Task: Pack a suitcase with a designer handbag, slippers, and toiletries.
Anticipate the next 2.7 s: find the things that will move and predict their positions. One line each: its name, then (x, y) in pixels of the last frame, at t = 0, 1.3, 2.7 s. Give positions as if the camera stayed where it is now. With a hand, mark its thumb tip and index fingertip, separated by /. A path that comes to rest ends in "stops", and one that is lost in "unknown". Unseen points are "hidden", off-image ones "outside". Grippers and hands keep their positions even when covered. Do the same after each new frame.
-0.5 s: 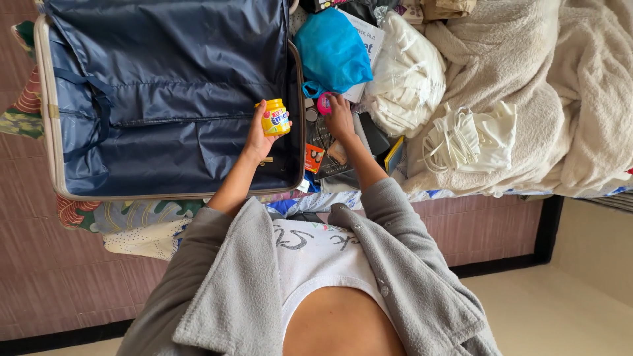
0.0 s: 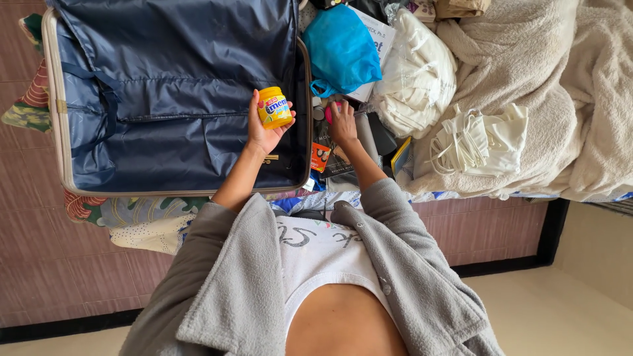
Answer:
yellow Mentos gum container: (274, 108) (174, 167) (191, 196)
pink gum container: (331, 113) (374, 148) (221, 172)
left hand: (252, 91)/(282, 95) (137, 164)/(174, 152) (160, 192)/(190, 181)
right hand: (332, 123)/(332, 100) (398, 147)/(379, 136) (218, 161)/(214, 151)

